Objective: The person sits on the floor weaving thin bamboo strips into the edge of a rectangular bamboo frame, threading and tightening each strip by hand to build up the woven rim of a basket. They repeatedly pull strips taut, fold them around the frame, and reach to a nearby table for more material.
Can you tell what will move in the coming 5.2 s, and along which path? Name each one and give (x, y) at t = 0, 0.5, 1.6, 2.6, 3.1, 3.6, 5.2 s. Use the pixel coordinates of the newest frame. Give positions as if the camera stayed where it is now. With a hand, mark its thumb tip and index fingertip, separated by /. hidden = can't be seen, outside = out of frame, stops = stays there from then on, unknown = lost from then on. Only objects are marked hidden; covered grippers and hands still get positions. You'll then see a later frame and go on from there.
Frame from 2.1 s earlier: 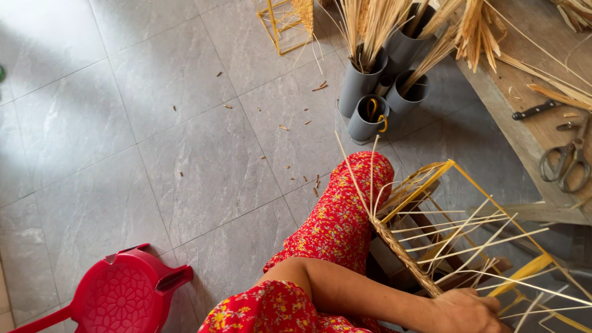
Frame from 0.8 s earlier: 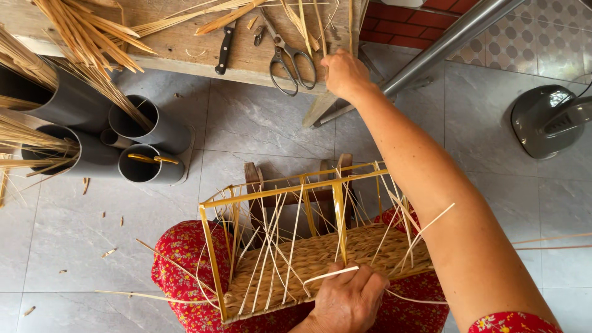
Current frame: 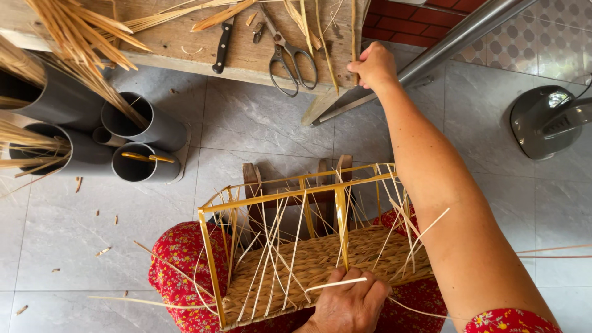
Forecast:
yellow rectangular basket frame with woven side: (310, 245) (314, 240) (340, 261) (327, 247) (328, 236) (330, 237) (331, 254)
flat dried weaving strip: (354, 32) (364, 15) (361, 298) outside (323, 331) (345, 291) hidden
left hand: (375, 295)/(379, 288) (376, 284)/(374, 278) (388, 322)/(392, 291) (344, 300)/(350, 291) (324, 307)/(328, 293) (320, 292)/(331, 284) (346, 320)/(345, 310)
right hand: (341, 61)/(357, 57) (379, 38)/(373, 45) (403, 329)/(392, 318) outside unknown

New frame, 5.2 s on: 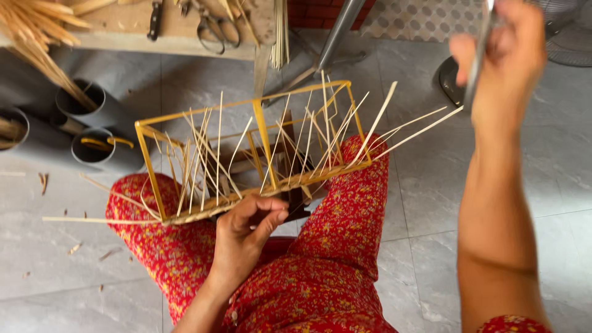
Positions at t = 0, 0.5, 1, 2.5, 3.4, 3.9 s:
yellow rectangular basket frame with woven side: (257, 155) (262, 152) (262, 152) (293, 149) (268, 162) (266, 160)
flat dried weaving strip: hidden hidden hidden (341, 191) (313, 177) (314, 176)
left hand: (284, 217)/(282, 209) (268, 229)/(265, 222) (299, 237)/(293, 228) (263, 202)/(263, 189) (289, 183)/(296, 170) (300, 180)/(299, 176)
right hand: (454, 50)/(484, 18) outside (433, 152)/(434, 127) (372, 205)/(373, 201) (328, 180)/(329, 174) (316, 194)/(321, 180)

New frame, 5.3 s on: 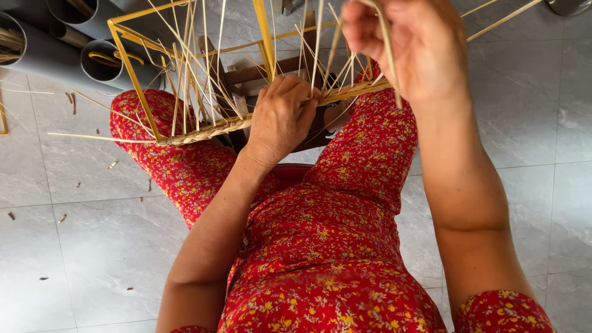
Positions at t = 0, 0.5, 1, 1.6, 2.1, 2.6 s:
flat dried weaving strip: (340, 26) (329, 30) (338, 34) (318, 50) stops

